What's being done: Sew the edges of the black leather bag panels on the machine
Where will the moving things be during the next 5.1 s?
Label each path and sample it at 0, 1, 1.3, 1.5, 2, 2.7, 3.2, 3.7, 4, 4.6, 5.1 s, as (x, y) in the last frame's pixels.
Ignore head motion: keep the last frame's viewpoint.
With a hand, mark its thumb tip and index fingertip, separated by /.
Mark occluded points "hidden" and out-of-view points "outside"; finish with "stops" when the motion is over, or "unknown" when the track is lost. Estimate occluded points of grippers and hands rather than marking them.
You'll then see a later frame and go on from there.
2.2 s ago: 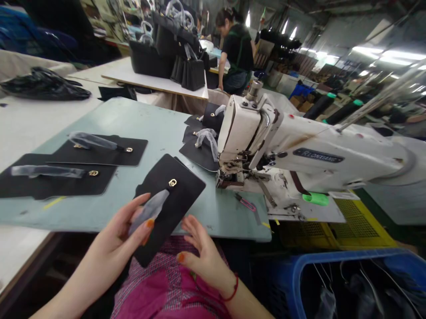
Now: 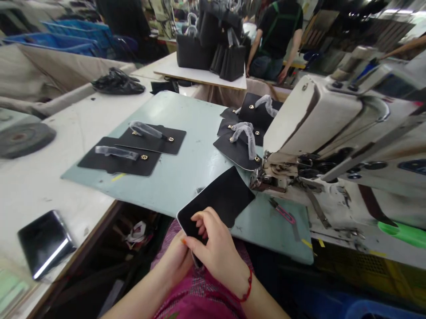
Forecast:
black leather bag panel with wrapped handle: (214, 206) (203, 223) (204, 248) (199, 240) (200, 225) (200, 227) (205, 223) (193, 212) (214, 222) (231, 169) (239, 172)
left hand: (202, 226)/(204, 213) (186, 223)/(196, 215) (182, 210)/(193, 218) (185, 208)/(196, 210) (179, 211)/(189, 199) (186, 206)/(193, 204) (176, 209)/(183, 205) (219, 253)/(229, 243) (201, 262)/(203, 244) (235, 191)/(232, 194) (245, 165)/(246, 167)
right hand: (187, 239)/(190, 222) (191, 225)/(187, 234) (237, 220)/(233, 220) (240, 214)/(227, 212) (212, 204)/(211, 209) (215, 206)/(213, 212) (188, 206)/(190, 213) (243, 216)/(229, 205) (232, 238)/(229, 224) (246, 206)/(238, 215) (258, 181)/(246, 192)

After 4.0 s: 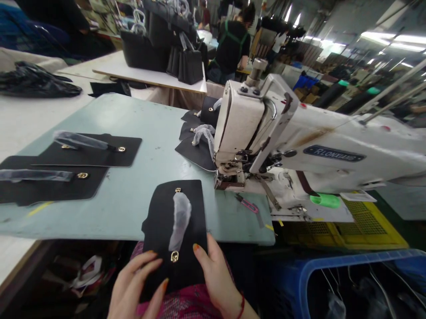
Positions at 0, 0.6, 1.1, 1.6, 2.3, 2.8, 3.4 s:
black leather bag panel with wrapped handle: (176, 232) (188, 173) (195, 177) (197, 179) (196, 175) (197, 174) (193, 160)
left hand: (165, 281)/(165, 259) (196, 194)/(195, 197) (205, 166)/(208, 168) (207, 172)/(207, 172) (207, 177)/(204, 179) (206, 176)/(204, 176) (205, 174)/(203, 176)
right hand: (195, 243)/(193, 229) (207, 207)/(201, 218) (217, 179)/(208, 193) (218, 180)/(209, 193) (214, 182)/(208, 198) (215, 179)/(206, 193) (212, 177)/(203, 190)

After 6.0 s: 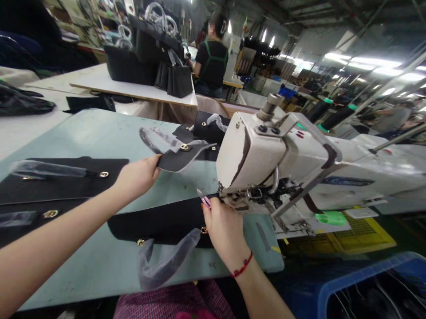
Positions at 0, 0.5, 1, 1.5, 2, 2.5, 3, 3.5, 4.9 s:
black leather bag panel with wrapped handle: (166, 226) (166, 226) (171, 224) (165, 221) (163, 221) (165, 217) (161, 217) stops
pink thread snips: (205, 199) (250, 235) (251, 231) stops
right hand: (207, 208)/(210, 212) (251, 240)/(248, 233) (226, 219)/(221, 231) (222, 222)/(220, 238) (221, 219)/(228, 238) (223, 218)/(227, 236) (225, 233)/(221, 244) (226, 235)/(218, 243) (221, 231)/(221, 252)

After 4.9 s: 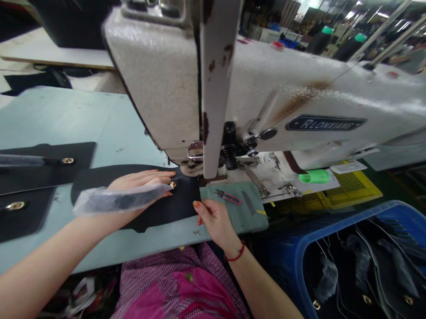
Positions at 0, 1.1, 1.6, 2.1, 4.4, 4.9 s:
black leather bag panel with wrapped handle: (136, 197) (131, 193) (150, 188) (147, 187) (156, 219) (155, 227)
right hand: (195, 202)/(199, 221) (191, 179)/(195, 201) (191, 176)/(195, 198) (195, 180)/(192, 196) (204, 204)/(201, 201) (184, 183)/(183, 199)

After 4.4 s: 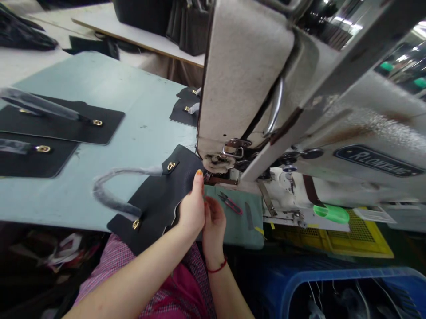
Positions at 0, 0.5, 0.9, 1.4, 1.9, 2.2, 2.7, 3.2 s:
black leather bag panel with wrapped handle: (158, 202) (157, 210) (159, 227) (196, 228) (186, 235) (182, 236) (180, 238) (183, 232)
right hand: (206, 203)/(203, 199) (196, 177)/(189, 192) (198, 179)/(198, 198) (205, 188)/(210, 202) (198, 223)/(196, 216) (197, 222)/(197, 214) (202, 217)/(198, 235) (203, 210)/(202, 228)

